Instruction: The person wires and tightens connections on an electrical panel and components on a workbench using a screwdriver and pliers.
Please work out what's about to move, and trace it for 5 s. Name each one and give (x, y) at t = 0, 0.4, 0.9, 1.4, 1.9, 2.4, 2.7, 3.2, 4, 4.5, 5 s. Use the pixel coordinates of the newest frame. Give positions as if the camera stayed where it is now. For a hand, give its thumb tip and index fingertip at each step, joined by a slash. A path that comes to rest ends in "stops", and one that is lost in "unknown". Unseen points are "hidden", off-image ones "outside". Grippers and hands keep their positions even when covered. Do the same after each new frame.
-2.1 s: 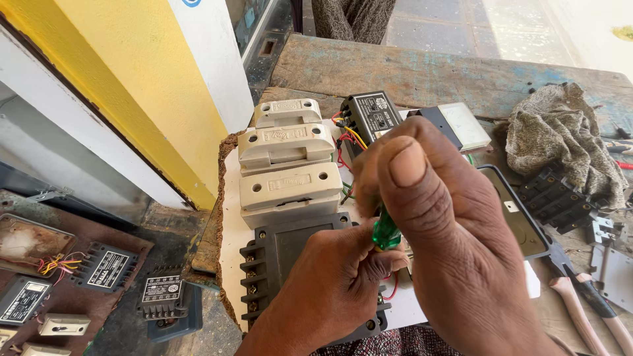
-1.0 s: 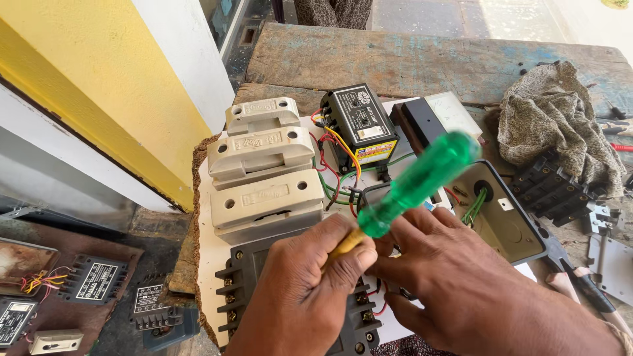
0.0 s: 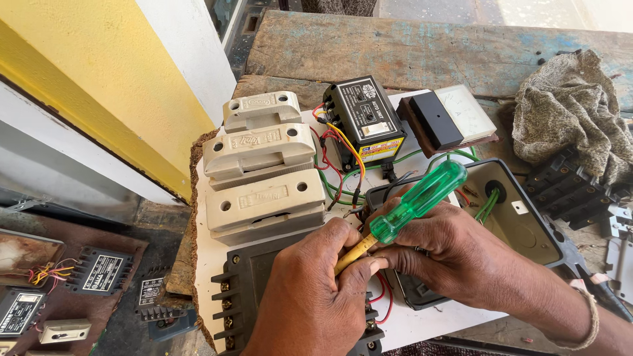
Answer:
green-handled screwdriver with yellow shaft: (393, 221) (392, 220) (387, 227) (381, 225) (374, 216) (375, 221) (377, 221) (378, 221) (379, 223) stops
left hand: (377, 261)/(357, 257) (363, 259)/(353, 255) (370, 274)/(353, 253) (365, 267)/(350, 236) (347, 249)/(340, 235) (343, 255)/(336, 241) (346, 257)/(338, 243) (349, 256)/(340, 237) (348, 252)/(339, 242) (353, 253)/(340, 242) (354, 256)/(340, 246)
right hand: (383, 269)/(367, 246) (384, 269)/(365, 248) (383, 281)/(369, 267) (390, 288)/(390, 287) (375, 294)/(366, 278) (390, 295)/(368, 287) (392, 295)/(373, 274) (388, 286)/(379, 279) (388, 291)/(390, 283) (386, 288)/(382, 281) (387, 293)/(384, 282)

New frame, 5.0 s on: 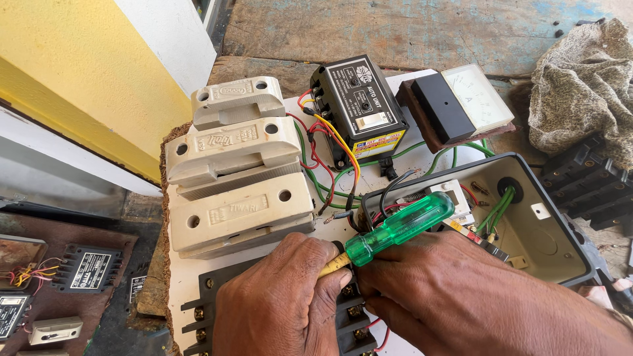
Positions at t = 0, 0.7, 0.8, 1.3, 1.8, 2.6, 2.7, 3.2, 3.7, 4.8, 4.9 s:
green-handled screwdriver with yellow shaft: (378, 240) (375, 237) (379, 234) (327, 288) (311, 298) (357, 333) (362, 319) outside hidden (349, 307) outside
left hand: (345, 276)/(329, 265) (337, 268)/(328, 257) (339, 269)/(332, 253) (356, 317)/(362, 282) (348, 331)/(352, 300) outside/(315, 197) outside/(336, 197) outside/(315, 278) unknown
right hand: (383, 312)/(381, 298) (370, 315)/(379, 301) (370, 315)/(382, 305) (370, 312)/(365, 295) (370, 311)/(349, 288) (364, 312)/(357, 292) (367, 309)/(356, 281) (369, 305)/(355, 279) (374, 326)/(347, 298) (375, 305)/(362, 290) (372, 307)/(364, 290)

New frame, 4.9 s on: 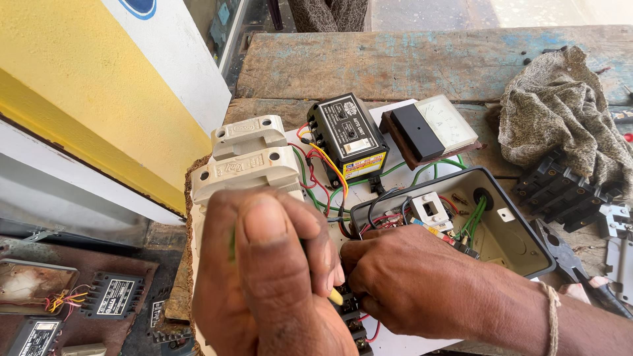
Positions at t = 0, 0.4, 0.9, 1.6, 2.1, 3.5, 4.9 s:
green-handled screwdriver with yellow shaft: (331, 292) (291, 242) (299, 261) (304, 246) (296, 260) (315, 239) (470, 333)
left hand: (249, 212)/(296, 231) (315, 233)/(336, 284) (231, 237)/(311, 222) (243, 246)/(335, 233) (246, 281)/(337, 257) (294, 267)/(348, 247) (351, 291)/(345, 274)
right hand: (366, 300)/(360, 287) (378, 307)/(376, 296) (356, 296)/(345, 284) (357, 302)/(344, 290) (377, 300)/(356, 296) (375, 302)/(371, 297) (563, 330)/(526, 316)

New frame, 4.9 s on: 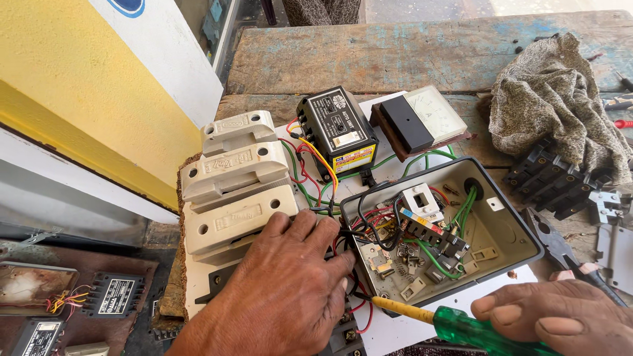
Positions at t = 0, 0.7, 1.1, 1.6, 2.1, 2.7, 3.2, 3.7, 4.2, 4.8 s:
green-handled screwdriver with yellow shaft: (465, 329) (503, 308) (478, 301) (400, 270) (356, 318) (503, 249) (417, 292) (443, 289) (477, 320) (463, 323)
left hand: (341, 291)/(336, 274) (340, 286)/(335, 277) (335, 289)/(337, 275) (338, 290)/(348, 270) (377, 274)/(392, 259) (341, 287)/(348, 272) (328, 289)/(356, 277) (349, 289)/(356, 273) (337, 288)/(343, 274) (328, 296)/(340, 283)
right hand: (557, 324)/(520, 311) (582, 292)/(552, 262) (557, 306)/(543, 268) (454, 295)/(439, 274) (278, 182)/(324, 316) (574, 183)/(510, 291) (582, 258)/(544, 316) (554, 206)/(556, 243) (507, 286)/(536, 301) (503, 294)/(537, 303)

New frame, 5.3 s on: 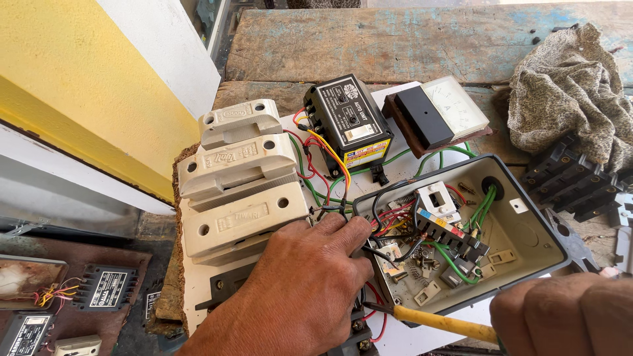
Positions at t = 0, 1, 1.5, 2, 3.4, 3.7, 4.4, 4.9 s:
green-handled screwdriver with yellow shaft: (475, 331) hidden hidden (452, 338) (499, 325) (451, 313) (436, 346) (419, 310)
left hand: (344, 301)/(350, 285) (351, 298)/(356, 284) (354, 294)/(360, 281) (354, 300)/(364, 283) (352, 321)/(367, 299) (347, 317)/(373, 303) (342, 305)/(372, 297) (351, 304)/(370, 298)

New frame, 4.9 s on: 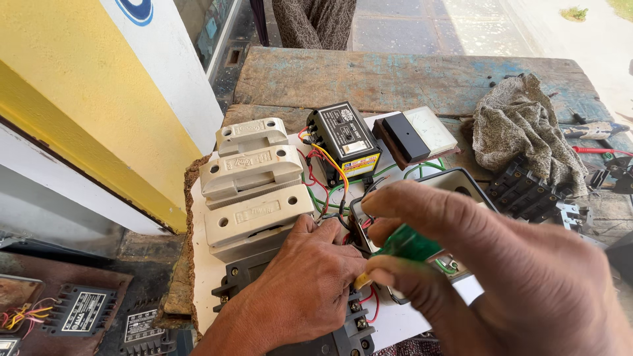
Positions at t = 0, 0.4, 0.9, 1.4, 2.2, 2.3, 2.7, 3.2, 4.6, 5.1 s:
green-handled screwdriver with yellow shaft: (401, 249) (409, 236) (384, 261) (391, 260) (398, 265) (400, 260) (385, 236) (377, 252) hidden (329, 211)
left hand: (340, 291)/(357, 286) (340, 285)/(356, 286) (337, 287)/(342, 290) (347, 288)/(371, 267) (342, 289)/(362, 279) (346, 286)/(367, 280) (343, 286)/(364, 285) (341, 280)/(356, 281) (368, 297)/(375, 282) (381, 294)/(362, 284)
right hand: (374, 275)/(368, 192) (380, 266)/(386, 187) (377, 285)/(353, 210) (368, 287)/(359, 205) (365, 290)/(373, 200) (357, 277)/(367, 198) (363, 265)/(361, 189) (360, 228)/(360, 221) (325, 192)/(351, 242) (316, 222)/(349, 257)

